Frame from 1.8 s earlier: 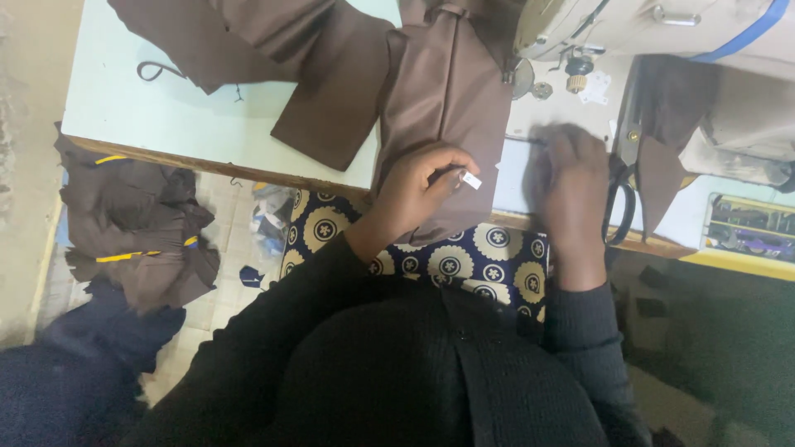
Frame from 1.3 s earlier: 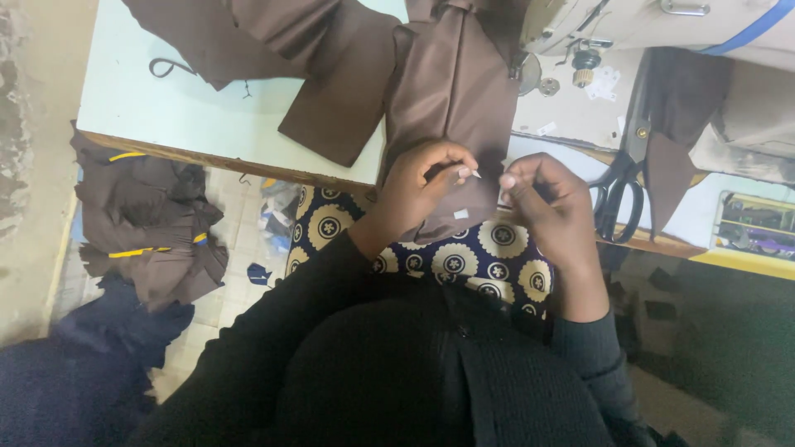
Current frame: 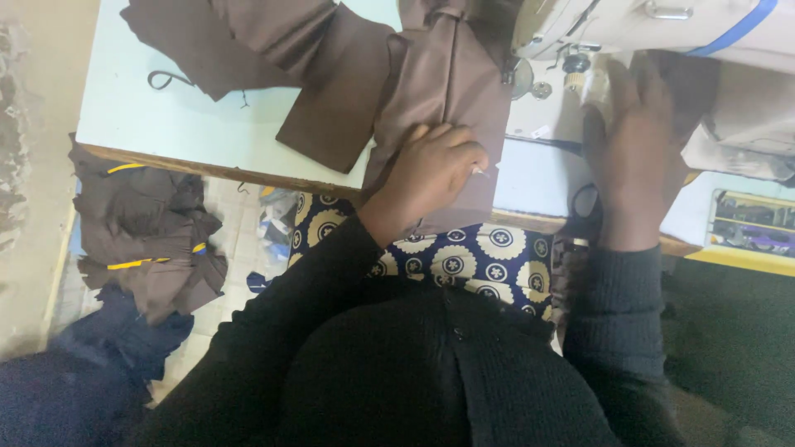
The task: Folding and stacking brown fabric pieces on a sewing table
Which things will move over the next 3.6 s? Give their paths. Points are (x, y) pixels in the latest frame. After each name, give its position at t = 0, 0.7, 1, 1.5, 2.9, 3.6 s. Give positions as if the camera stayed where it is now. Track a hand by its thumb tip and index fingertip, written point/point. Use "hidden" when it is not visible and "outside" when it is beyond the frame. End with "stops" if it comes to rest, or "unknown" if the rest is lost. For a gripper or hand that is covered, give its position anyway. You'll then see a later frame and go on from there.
brown seamed fabric panel: (442, 118) (441, 121) (444, 134) (453, 102) stops
small white label: (478, 170) (486, 158) (503, 106) (502, 57) stops
small brown fabric triangle: (660, 175) (660, 175) (660, 175) hidden (481, 170) (484, 165)
left hand: (467, 158)/(475, 169) (478, 160)/(489, 136) (493, 108)/(503, 71) (488, 36)/(493, 34) (474, 189)/(482, 191) (458, 185)/(457, 162)
right hand: (595, 112)/(605, 66) (482, 190)/(492, 160) (496, 140)/(507, 108) (649, 165)/(648, 147) (498, 147)/(504, 142) (507, 144)/(511, 129)

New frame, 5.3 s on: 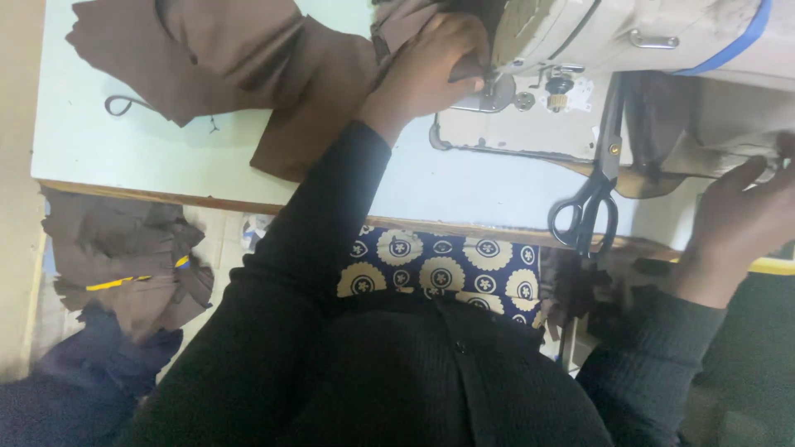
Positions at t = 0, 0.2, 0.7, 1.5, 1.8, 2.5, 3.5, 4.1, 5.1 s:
brown seamed fabric panel: (425, 27) (421, 18) (444, 16) (426, 11) stops
brown seamed fabric panel: (311, 106) (311, 106) (311, 106) (307, 109) (315, 111) (359, 112) (511, 297) (418, 182) (425, 193)
left hand: (476, 83)/(482, 65) (475, 96)/(493, 43) outside (272, 79)/(269, 69) (314, 137)/(277, 104) (368, 124)/(350, 98) (459, 347)/(466, 297) (369, 155)/(393, 145) (465, 211)/(472, 142)
right hand: (766, 163)/(784, 138) (717, 185)/(723, 159) (614, 167)/(609, 162) (561, 208)/(561, 179) (515, 242)/(515, 222) (458, 234)/(453, 200) (589, 277)/(580, 261) (400, 330)/(402, 319) (635, 151)/(650, 153)

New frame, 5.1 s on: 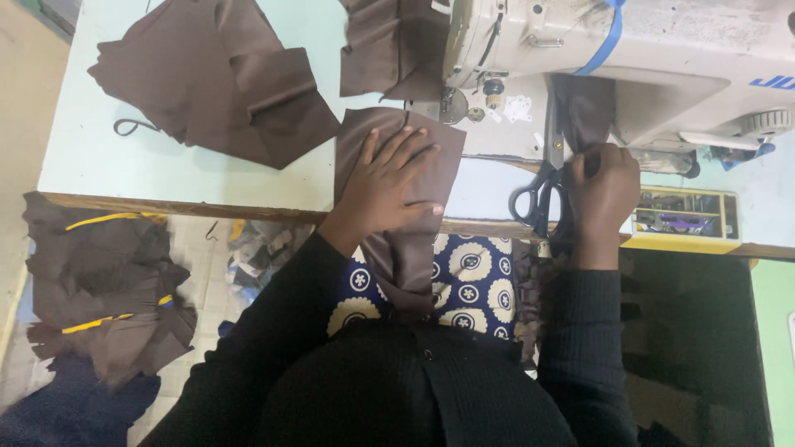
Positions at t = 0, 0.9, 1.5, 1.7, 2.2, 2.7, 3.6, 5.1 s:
brown seamed fabric panel: (400, 199) (393, 188) (388, 185) (390, 167) (390, 167) (400, 192) (395, 199) (396, 179)
small brown fabric triangle: hidden (581, 103) (585, 166) (483, 205) (417, 176) (432, 116) (427, 132) (429, 97)
left hand: (436, 211)/(436, 150) (429, 194)/(430, 141) (441, 182)/(443, 145) (479, 226)/(483, 207) (448, 192)/(437, 186) (437, 130)/(440, 110) (424, 131)/(418, 113) (447, 136)/(439, 91)
right hand: (577, 158)/(589, 159) (587, 153)/(571, 122) (632, 189)/(612, 166) (493, 227)/(480, 185) (431, 215)/(442, 217) (555, 167)/(573, 158) (443, 166)/(445, 140) unknown

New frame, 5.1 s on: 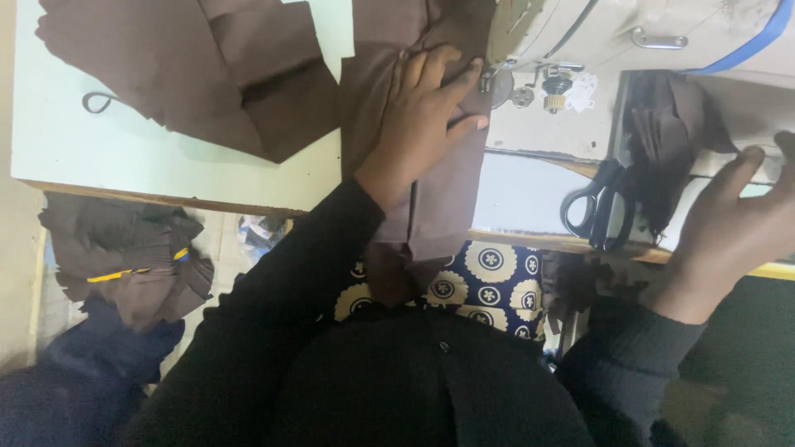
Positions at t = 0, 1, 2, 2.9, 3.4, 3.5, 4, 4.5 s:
brown seamed fabric panel: (416, 168) (407, 157) (406, 164) (404, 143) (405, 127) (407, 118) (417, 92) (410, 89)
small white label: hidden hidden (453, 188) (470, 191) (470, 157) (470, 136) (473, 97) (475, 57)
left hand: (482, 122)/(479, 64) (446, 208)/(454, 185) (434, 212)/(444, 208) (463, 196)/(453, 192) (463, 154)/(460, 114) (463, 135)/(461, 90) (472, 60)/(464, 1) (472, 192)/(482, 139)

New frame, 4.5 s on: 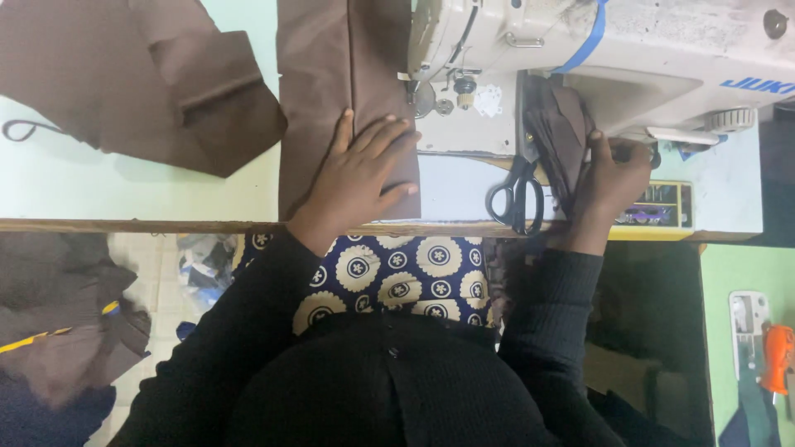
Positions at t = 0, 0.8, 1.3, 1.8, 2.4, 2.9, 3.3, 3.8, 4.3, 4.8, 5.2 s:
brown seamed fabric panel: (348, 99) (342, 117) (341, 114) (343, 107) (342, 78) (339, 58) (339, 66) (338, 32) stops
brown seamed fabric panel: (221, 93) (221, 93) (221, 93) (221, 93) (221, 93) (221, 93) (221, 93) (172, 101) (166, 117) (300, 202) (387, 238)
small brown fabric triangle: hidden (491, 175) (382, 192) (388, 168) (387, 125) (386, 78) (387, 102) (352, 81) (352, 81) hidden hidden
left hand: (413, 187)/(416, 139) (411, 236)/(403, 187) (373, 204)/(366, 194) (407, 198)/(408, 169) (401, 144)/(408, 118) (405, 97)/(406, 74) (402, 124)/(406, 76) (241, 56)/outside (125, 142)/(7, 85) (325, 209)/(302, 166) (282, 164)/(290, 155)
right hand: (596, 135)/(608, 143) (532, 191)/(515, 172) (411, 161)/(412, 156) (430, 148)/(425, 140) (412, 117)/(412, 102) (648, 149)/(648, 129) (633, 151)/(640, 127) (412, 205)/(395, 180) (408, 201)/(392, 181) (319, 283)/(334, 183) (450, 225)/(458, 179)

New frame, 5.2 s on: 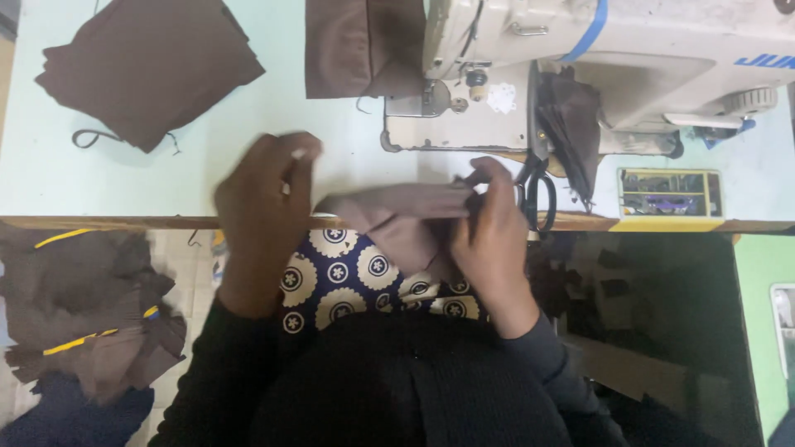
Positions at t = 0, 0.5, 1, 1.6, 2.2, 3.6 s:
brown seamed fabric panel: (407, 221) (437, 212) (366, 216) (390, 197) (384, 179) (385, 195)
small brown fabric triangle: hidden hidden hidden (580, 164) (540, 185) (465, 162)
left hand: (311, 151)/(318, 143) (444, 238)/(437, 173) (381, 120)/(392, 105) (420, 163)/(402, 98) (515, 204)/(547, 171) (425, 149)/(390, 156)
right hand: (468, 209)/(474, 162) (435, 214)/(438, 198) (384, 262)/(372, 274) (577, 184)/(593, 165) (536, 200)/(529, 189) (465, 189)/(459, 171)

